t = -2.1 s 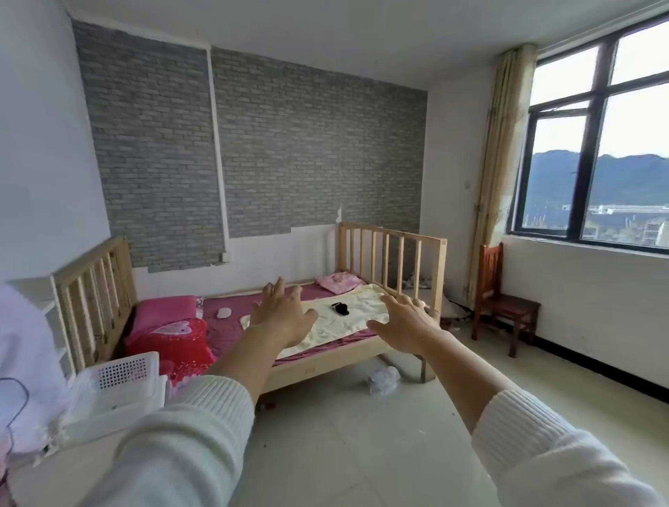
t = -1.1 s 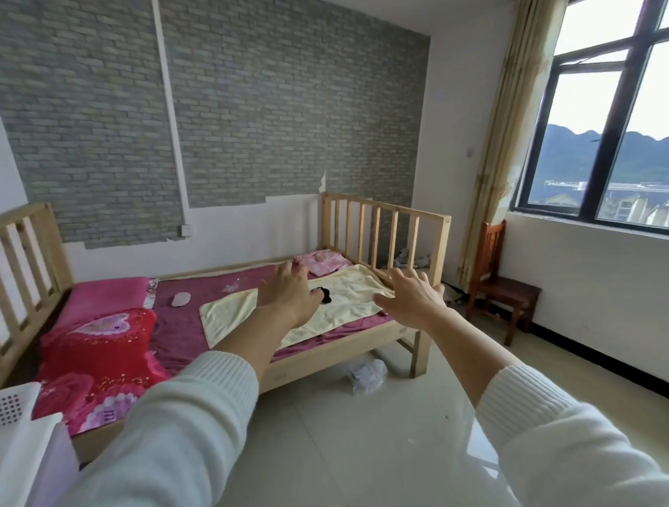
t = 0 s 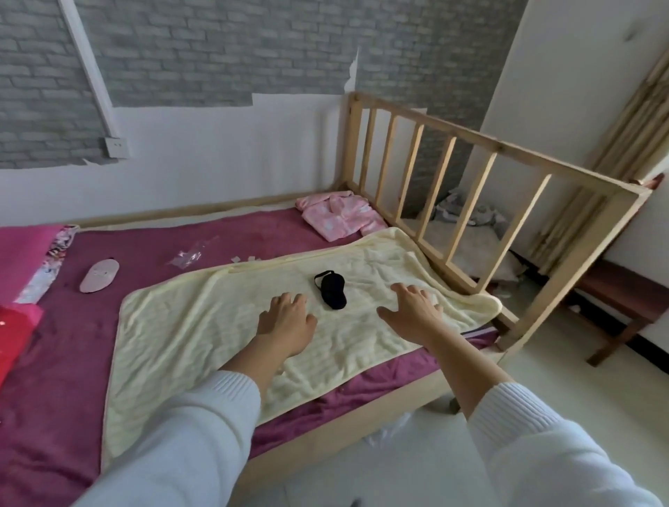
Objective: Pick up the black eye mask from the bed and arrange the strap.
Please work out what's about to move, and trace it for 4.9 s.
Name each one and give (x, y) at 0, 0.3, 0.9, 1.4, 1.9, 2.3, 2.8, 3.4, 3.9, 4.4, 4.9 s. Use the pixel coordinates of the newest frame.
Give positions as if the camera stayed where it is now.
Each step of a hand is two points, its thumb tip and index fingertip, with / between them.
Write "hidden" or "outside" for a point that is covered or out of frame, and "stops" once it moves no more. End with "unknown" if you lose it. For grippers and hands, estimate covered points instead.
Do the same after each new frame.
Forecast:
black and purple eye mask: (332, 290) (332, 290) (332, 290) (335, 279) (341, 207) (352, 159) (340, 161) (336, 160) (321, 156) (323, 166) (333, 162)
left hand: (310, 311)/(303, 301) (322, 286)/(316, 285) (326, 294)/(324, 300) (329, 292)/(328, 288) (316, 204)/(327, 207) (302, 174)/(313, 191) (325, 145)/(335, 160) (331, 158)/(331, 156) (313, 166)/(308, 160) (321, 171)/(318, 159) (330, 173)/(326, 166)
right hand: (378, 306)/(393, 285) (364, 280)/(371, 270) (345, 292)/(347, 289) (343, 276)/(339, 274) (351, 207)/(344, 204) (369, 163)/(363, 155) (356, 156)/(344, 151) (361, 161)/(354, 157) (352, 165)/(358, 171) (360, 182)/(351, 173) (341, 170)/(339, 173)

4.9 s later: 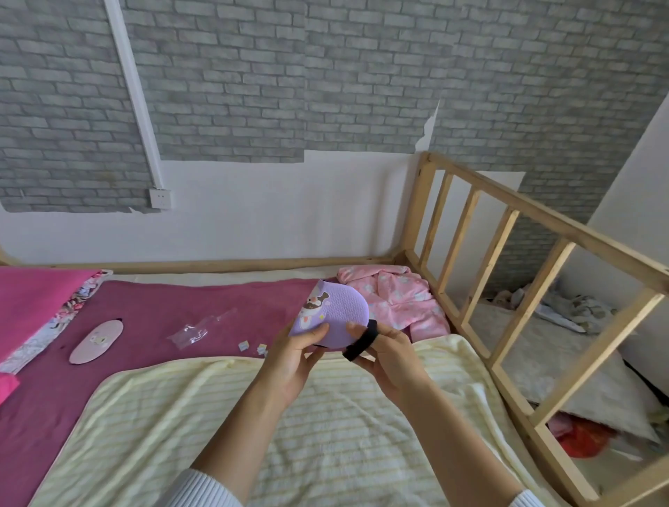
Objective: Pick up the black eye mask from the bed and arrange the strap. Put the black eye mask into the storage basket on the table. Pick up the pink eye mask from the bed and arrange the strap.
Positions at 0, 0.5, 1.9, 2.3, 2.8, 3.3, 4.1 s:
black and purple eye mask: (333, 315) (305, 326) hidden hidden hidden hidden hidden
left hand: (330, 325)/(330, 305) (332, 362)/(333, 370) unknown
right hand: (346, 329)/(345, 331) (318, 342)/(320, 348) unknown

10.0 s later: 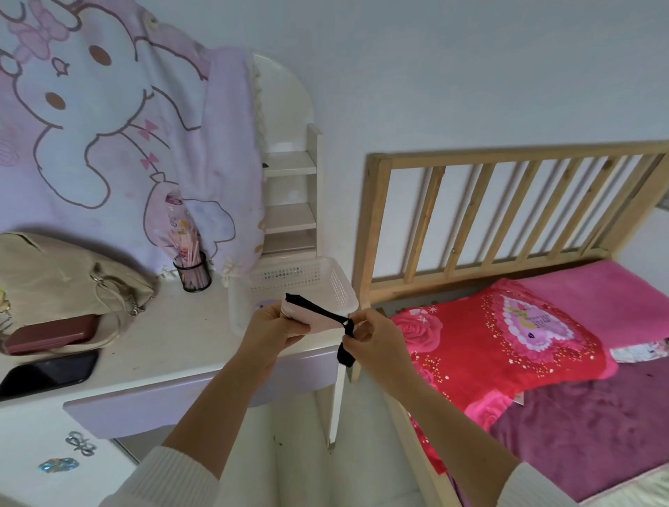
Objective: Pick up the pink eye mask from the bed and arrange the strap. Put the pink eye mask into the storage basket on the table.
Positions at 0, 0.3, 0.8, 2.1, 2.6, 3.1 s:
pink eye mask: (313, 316) (293, 310) (299, 320) (325, 301) (300, 325) (318, 292)
left hand: (305, 335)/(315, 313) (283, 332)/(294, 305) (305, 333)/(308, 317) (292, 323)/(296, 332) (270, 318)/(270, 334) (254, 309)/(245, 298)
right hand: (342, 338)/(345, 327) (343, 339)/(351, 346) (354, 343)/(350, 340) (343, 317)/(337, 311) (316, 322)/(318, 323) (332, 293)/(333, 291)

